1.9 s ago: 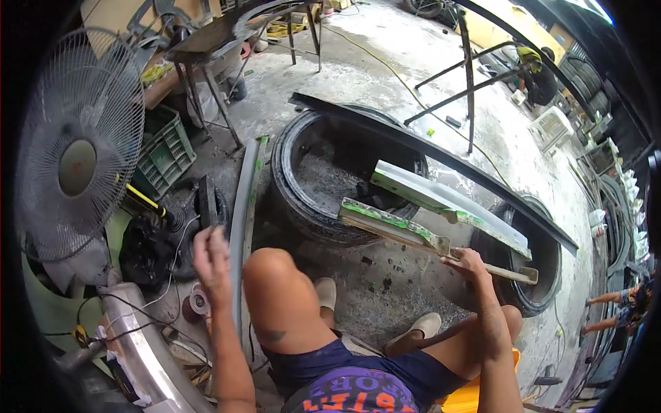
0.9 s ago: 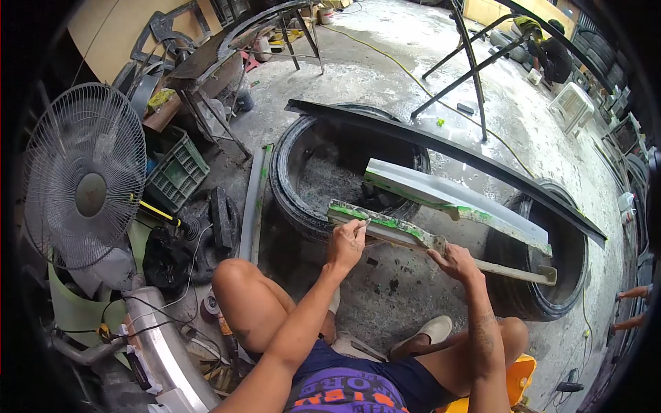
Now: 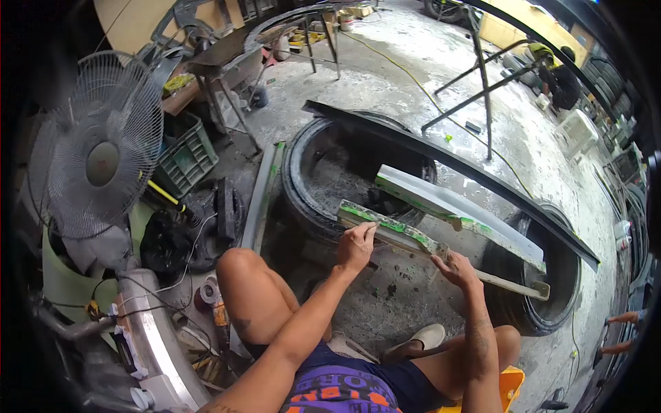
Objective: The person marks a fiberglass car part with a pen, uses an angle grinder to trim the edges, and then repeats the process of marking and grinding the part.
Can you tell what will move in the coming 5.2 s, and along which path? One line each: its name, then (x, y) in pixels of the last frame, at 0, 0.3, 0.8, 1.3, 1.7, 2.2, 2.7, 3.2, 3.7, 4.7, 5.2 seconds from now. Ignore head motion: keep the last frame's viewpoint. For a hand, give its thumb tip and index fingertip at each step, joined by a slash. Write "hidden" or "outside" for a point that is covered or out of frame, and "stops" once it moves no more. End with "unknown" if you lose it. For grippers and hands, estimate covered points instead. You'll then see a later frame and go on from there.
orange and black angle grinder: (219, 314) (219, 314) (219, 314) (203, 307) (180, 316) outside (464, 400) (319, 234) (262, 200) (262, 204) (263, 208)
long grey fiberglass part with green tape: (442, 254) (444, 249) (454, 238) (454, 248) (452, 249) (451, 248) (451, 248) (451, 248) (449, 249) (506, 263) (481, 263)
left hand: (374, 228)/(372, 220) (247, 218)/(245, 212) (265, 333)/(259, 329) (232, 315)/(217, 309) (211, 330)/(195, 323) (203, 347)/(224, 321) (318, 290)/(315, 255) (307, 210)/(324, 213) (269, 199)/(286, 189) (266, 201)/(285, 203) (270, 202)/(283, 196)
right hand: (433, 259)/(445, 263) (433, 256)/(442, 255) (446, 245)/(461, 241) (439, 237)/(453, 227) (439, 235)/(455, 220) (326, 302)/(327, 280) (305, 351)/(307, 326) (302, 295)/(313, 275) (424, 242)/(408, 237) (500, 271)/(491, 254) (484, 271)/(470, 249)

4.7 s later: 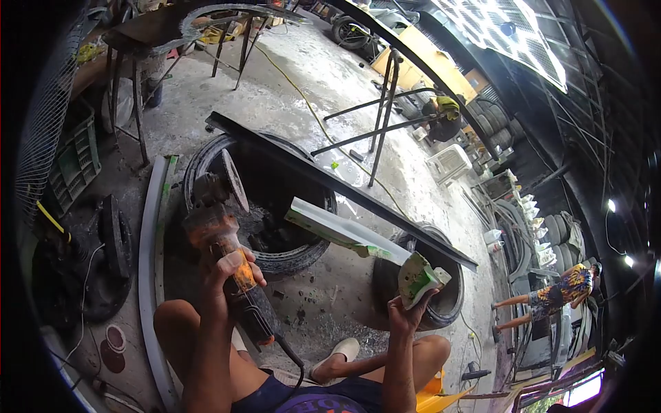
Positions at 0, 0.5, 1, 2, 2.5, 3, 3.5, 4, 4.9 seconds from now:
orange and black angle grinder: (233, 262) (234, 267) (222, 266) (248, 270) (248, 272) (247, 275) (246, 277) (267, 266) (262, 262)
long grey fiberglass part with green tape: (421, 280) (393, 281) (356, 277) (354, 282) (371, 277) (363, 279) stops
left hand: (231, 256)/(245, 254) (234, 257)/(238, 245) (225, 255)/(228, 247) (235, 253)/(242, 255) unknown
right hand: (438, 289)/(426, 278) (413, 289)/(392, 273) (346, 273)/(327, 264) (335, 285)/(338, 279) (351, 279)/(350, 283) (345, 278)/(345, 276) (377, 268)/(377, 270) (383, 262)/(383, 250) (381, 239)/(380, 230)

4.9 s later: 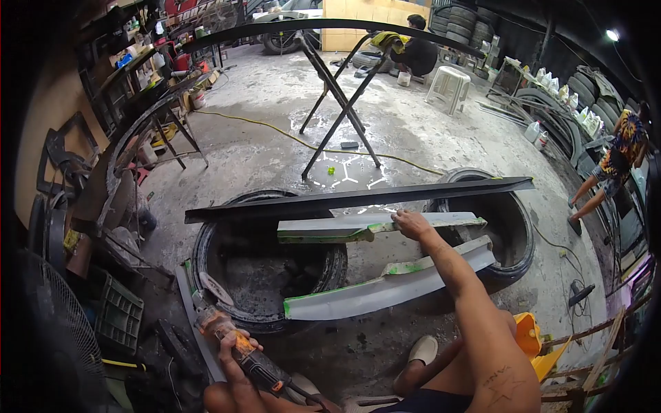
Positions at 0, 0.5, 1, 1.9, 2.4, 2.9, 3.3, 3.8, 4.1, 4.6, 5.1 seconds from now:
orange and black angle grinder: (238, 346) (259, 322) (270, 314) (251, 332) (256, 332) (263, 332) (272, 328) stops
long grey fiberglass part with green tape: (397, 287) (397, 287) (397, 287) (396, 284) (379, 272) (392, 268) stops
long grey fiberglass part with green tape: (378, 223) (369, 210) stops
left hand: (229, 335)/(239, 334) (263, 317)/(250, 307) (280, 306)/(274, 307) (261, 326)/(255, 324) (267, 330)/(263, 323) (276, 333)/(267, 315) (281, 328)/(269, 308) (286, 326)/(275, 305) stops
right hand: (400, 227)/(394, 218) (308, 371)/(298, 341) (292, 360)/(292, 336) (309, 319)/(305, 287) (326, 314)/(308, 267) (334, 308)/(318, 261) (330, 308)/(313, 260) (332, 307)/(316, 258) stops

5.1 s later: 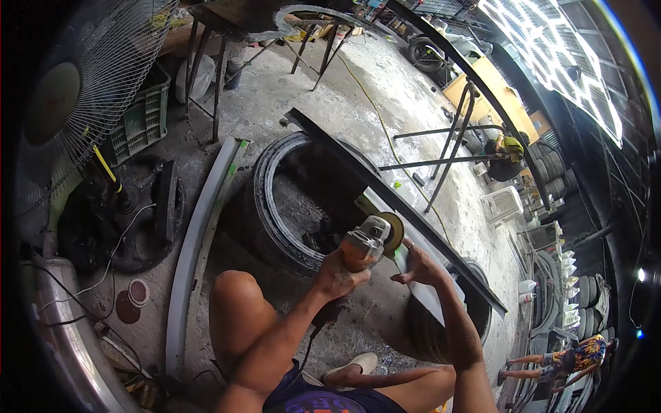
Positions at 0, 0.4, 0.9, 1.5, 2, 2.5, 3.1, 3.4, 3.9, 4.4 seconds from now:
left hand: (369, 274)/(364, 253) (369, 273)/(365, 255) (371, 274)/(368, 257) (370, 274)/(367, 260) (372, 273)/(370, 266) stops

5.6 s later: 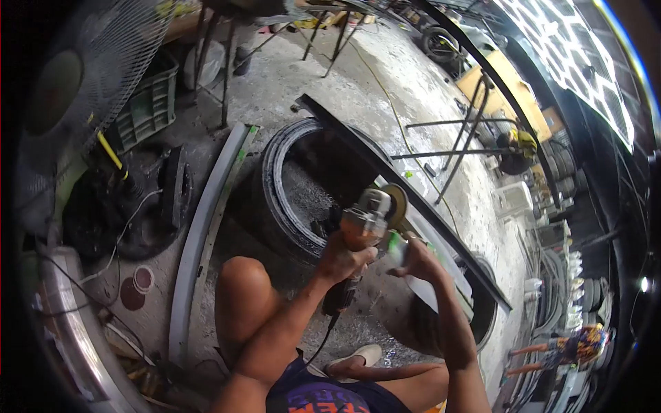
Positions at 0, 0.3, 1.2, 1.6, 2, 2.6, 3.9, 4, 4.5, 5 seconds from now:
orange and black angle grinder: (356, 246) (338, 239) (341, 256) (335, 248) (336, 251) (333, 250) (377, 307) (359, 314) (225, 367) (154, 341)
long grey fiberglass part with green tape: (424, 283) (411, 293) stops
left hand: (373, 252)/(369, 248) (354, 238)/(348, 232) (347, 241)/(343, 231) (336, 237)/(334, 230) (340, 236)/(336, 232) (335, 235)/(332, 230) (388, 302)/(373, 288) (373, 309)/(356, 293) (226, 369)/(225, 353) (164, 339)/(160, 337)
right hand: (390, 274)/(401, 239) (351, 274)/(362, 245) (343, 322)/(343, 299) (329, 345)/(328, 339) (353, 284)/(380, 268) (328, 363)/(334, 356) (329, 361)/(334, 337) (316, 365)/(325, 335) (370, 362)/(366, 348) (371, 354)/(367, 345)

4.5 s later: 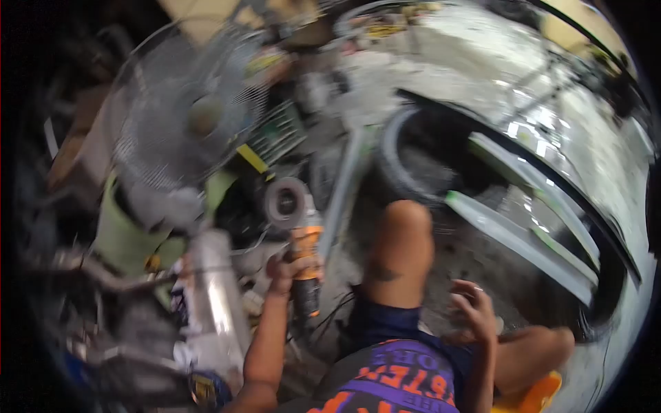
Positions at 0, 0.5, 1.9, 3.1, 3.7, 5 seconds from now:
orange and black angle grinder: (304, 248) (280, 288) (291, 272) stops
left hand: (310, 263)/(317, 257) (290, 291)/(287, 291) (297, 274)/(293, 271) (289, 327)/(287, 329) (304, 302)/(302, 300) (363, 239)/(376, 244)
right hand: (455, 297)/(455, 283) (463, 295)/(464, 290) (452, 313)/(455, 313) (441, 322)/(447, 307) (552, 317)/(557, 314) (536, 302)/(539, 294)

